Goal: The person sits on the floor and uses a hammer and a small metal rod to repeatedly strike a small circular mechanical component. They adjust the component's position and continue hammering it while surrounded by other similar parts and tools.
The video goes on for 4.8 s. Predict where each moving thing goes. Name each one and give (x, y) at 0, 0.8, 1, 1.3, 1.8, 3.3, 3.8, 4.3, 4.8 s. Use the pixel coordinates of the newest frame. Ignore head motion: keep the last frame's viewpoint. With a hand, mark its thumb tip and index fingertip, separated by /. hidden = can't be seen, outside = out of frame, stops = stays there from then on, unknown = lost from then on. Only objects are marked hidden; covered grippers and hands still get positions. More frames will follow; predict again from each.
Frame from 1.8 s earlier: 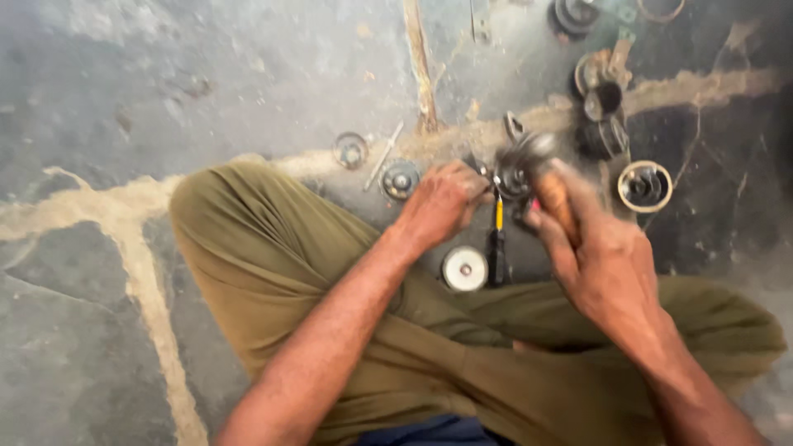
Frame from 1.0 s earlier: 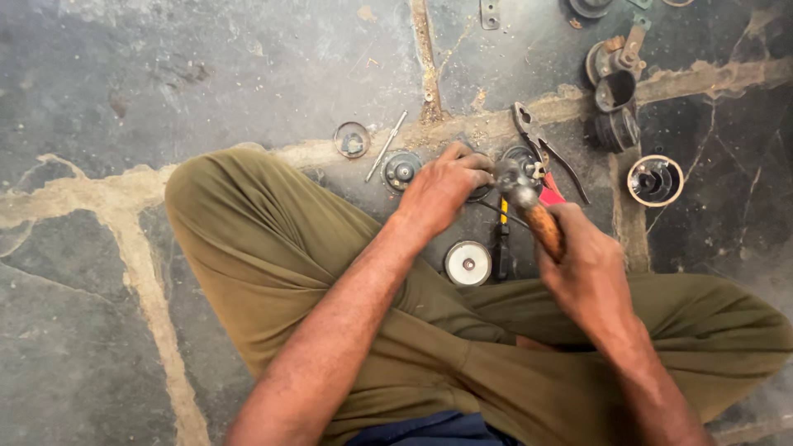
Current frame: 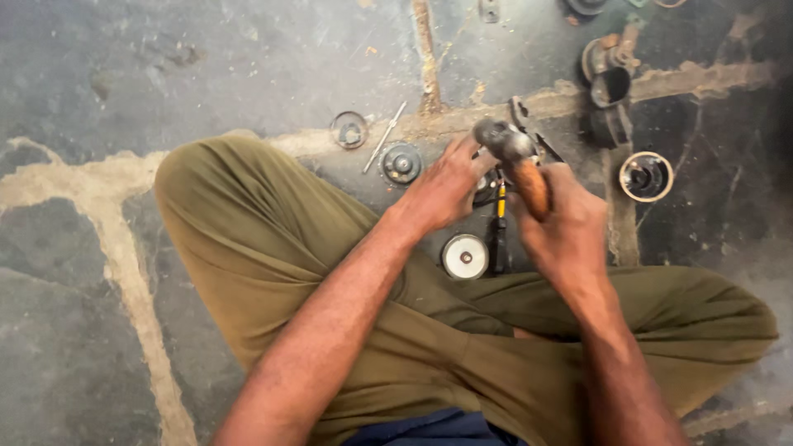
ball-peen hammer with wooden handle: (532, 190) (619, 185) (645, 193) (548, 218) (518, 230) (558, 222) (607, 250) (535, 220) (628, 218)
thin dark metal punch rod: (526, 218) (538, 192) (562, 196) (498, 208) hidden (482, 183) (491, 185) (488, 187) (485, 190)
left hand: (463, 185)/(501, 155) (484, 188)/(463, 164) (484, 183)/(465, 151) (486, 185)/(470, 153) (476, 181)/(468, 148) (472, 201)/(484, 190) (472, 202)/(490, 188) (475, 197)/(490, 184) (475, 203)/(485, 191)
right hand: (512, 197)/(537, 181) (579, 174)/(600, 166) (604, 179)/(630, 169) (525, 213)/(554, 203) (519, 234)/(516, 211) (547, 247)/(567, 178) (556, 240)/(573, 183) (543, 242)/(563, 183) (612, 224)/(644, 173)

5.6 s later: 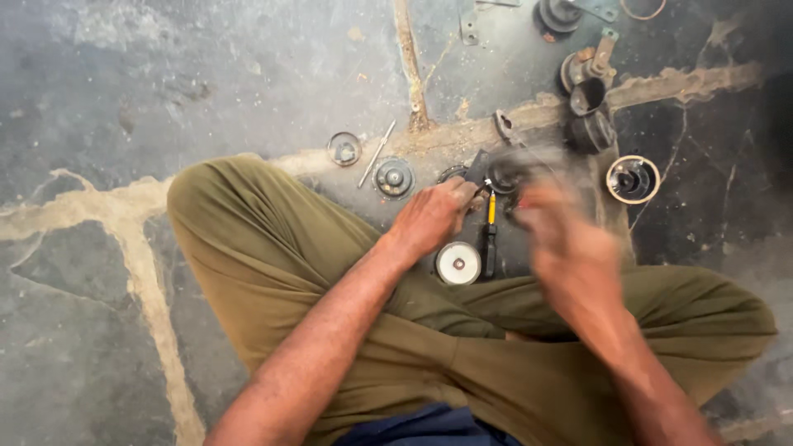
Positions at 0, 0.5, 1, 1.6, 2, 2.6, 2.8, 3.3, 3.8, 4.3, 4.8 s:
ball-peen hammer with wooden handle: (545, 211) (494, 180) (543, 274) (539, 283) (514, 268) (510, 261) (521, 263) (554, 223) (548, 223) (519, 205) (491, 199)
thin dark metal punch rod: (481, 188) hidden hidden hidden hidden hidden hidden (512, 201) (497, 200) (479, 199) (481, 197)
round black horn body with flat bracket: (461, 187) (459, 191) (459, 193) (464, 208) (466, 200) (463, 195) (459, 195) (457, 186) stops
left hand: (467, 203)/(472, 194) (466, 210)/(469, 197) (441, 212)/(477, 193) (458, 222)/(483, 197) (454, 220)/(483, 189) (445, 215)/(476, 178) (444, 207)/(467, 158) (454, 196)/(443, 125) (446, 193)/(466, 160) (449, 193)/(465, 164) (478, 200)/(486, 186)
right hand: (534, 218)/(537, 187) (473, 187)/(503, 186) (521, 269)/(538, 264) (519, 274)/(528, 265) (490, 270)/(510, 260) (485, 276)/(502, 254) (493, 278)/(511, 256) (533, 227)/(555, 213) (537, 228)/(546, 199) (510, 206)/(517, 178) (491, 204)/(491, 177)

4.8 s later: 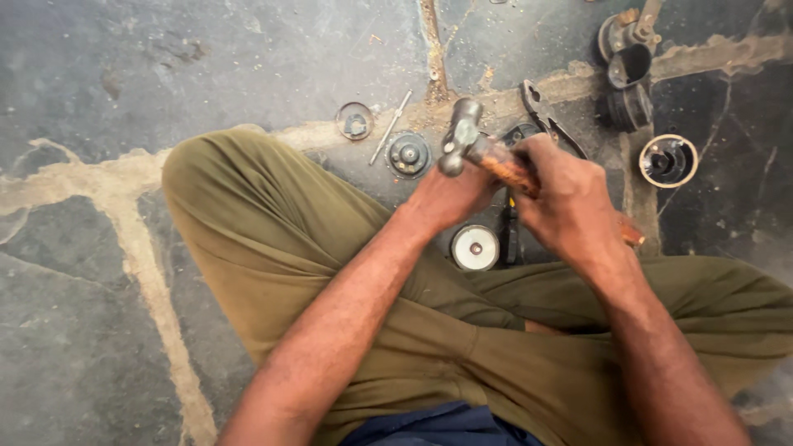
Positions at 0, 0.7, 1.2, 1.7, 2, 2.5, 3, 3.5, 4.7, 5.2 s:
ball-peen hammer with wooden handle: (520, 177) (660, 208) (650, 205) (628, 231) (623, 225) (580, 203) (632, 185) (607, 202) (570, 203) (615, 224)
left hand: (503, 178)/(513, 163) (511, 173)/(507, 160) (514, 180)/(506, 169) stops
right hand: (520, 182)/(523, 153) (606, 211)/(669, 145) (623, 220)/(682, 163) (602, 249)/(652, 195) (591, 241)/(646, 178) (566, 224)/(606, 150) (601, 204)/(656, 128) (583, 205)/(632, 147) (558, 225)/(592, 155) (595, 237)/(641, 175)

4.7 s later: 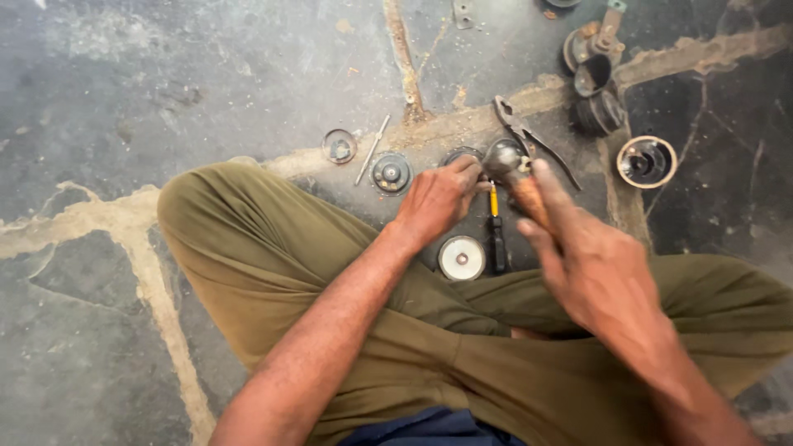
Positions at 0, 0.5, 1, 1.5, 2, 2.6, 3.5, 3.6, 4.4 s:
ball-peen hammer with wooden handle: (532, 202) (574, 218) (566, 220) (549, 199) (511, 198) (635, 253) (615, 250) (612, 248) (617, 198)
left hand: (487, 181)/(474, 173) (486, 185)/(476, 175) (483, 188)/(477, 178) (478, 185)/(476, 172) (470, 184)/(471, 171) (486, 183)/(481, 172) (498, 183)/(484, 174) (497, 178)/(482, 169) (492, 179)/(476, 177)
right hand: (525, 224)/(545, 154) (558, 232)/(592, 168) (553, 242)/(587, 180) (538, 211)/(570, 151) (508, 209)/(529, 154) (623, 245)/(640, 201) (598, 252)/(620, 206) (595, 254)/(622, 206) (598, 204)/(643, 146)

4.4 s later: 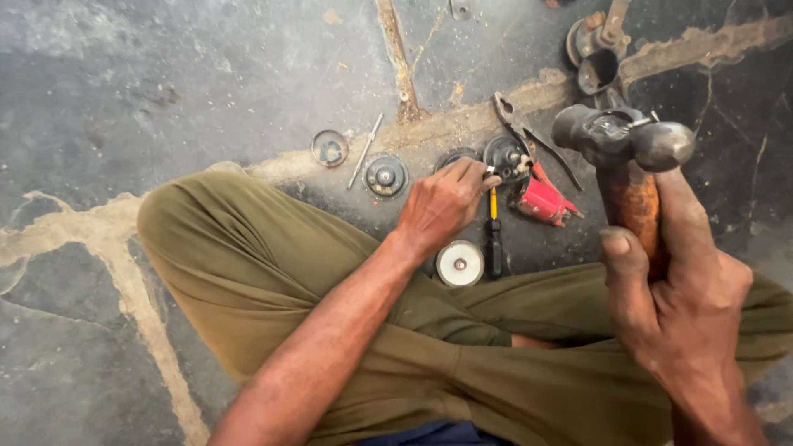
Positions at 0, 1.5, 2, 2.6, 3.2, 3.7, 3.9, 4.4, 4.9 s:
ball-peen hammer with wooden handle: (634, 217) (543, 200) (607, 187) (623, 229) (613, 235) (604, 233) (604, 229) (613, 214) (601, 210)
right hand: (614, 223)/(665, 162) (538, 211)/(561, 137) (591, 217)/(633, 153) (604, 244)/(648, 185) (592, 247)/(638, 189) (587, 243)/(626, 187) (585, 240)/(625, 184) (591, 232)/(639, 168) (562, 218)/(596, 149)

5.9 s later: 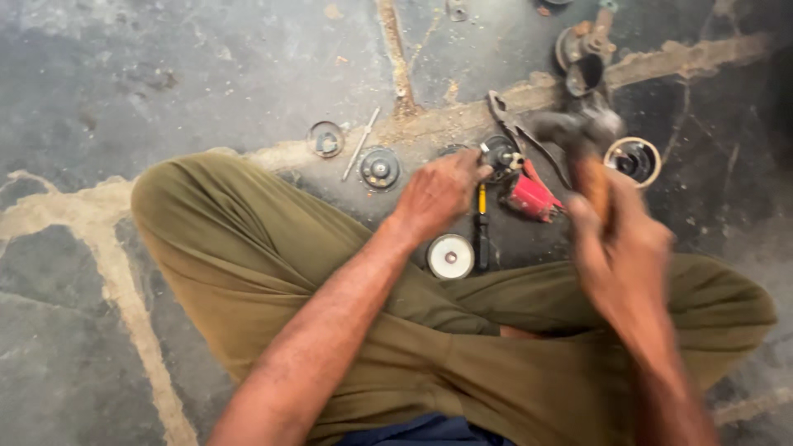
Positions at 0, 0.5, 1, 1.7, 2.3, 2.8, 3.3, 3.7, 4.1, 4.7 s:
ball-peen hammer with wooden handle: (593, 196) (542, 213) (598, 199) (534, 214) (613, 207) (531, 210) (586, 224) (538, 213) (518, 213) (551, 180)
thin dark metal punch rod: (482, 152) (449, 134) (464, 175) (469, 173) (473, 172) (464, 175) (468, 175) (470, 173) (469, 176) (468, 181)
left hand: (487, 169)/(474, 161) (467, 146)/(453, 146) (472, 184)/(466, 175) (468, 189)/(465, 176) (470, 185)/(463, 175) (467, 184)/(458, 176) (468, 189)/(456, 183) stops
right hand: (574, 189)/(593, 156) (526, 167)/(527, 174) (617, 156)/(586, 163) (528, 231)/(547, 179) (560, 212)/(575, 172) (526, 226)/(552, 176) (542, 233)/(560, 193) (533, 214)/(559, 169) (519, 221)/(541, 182) (537, 191)/(558, 158)

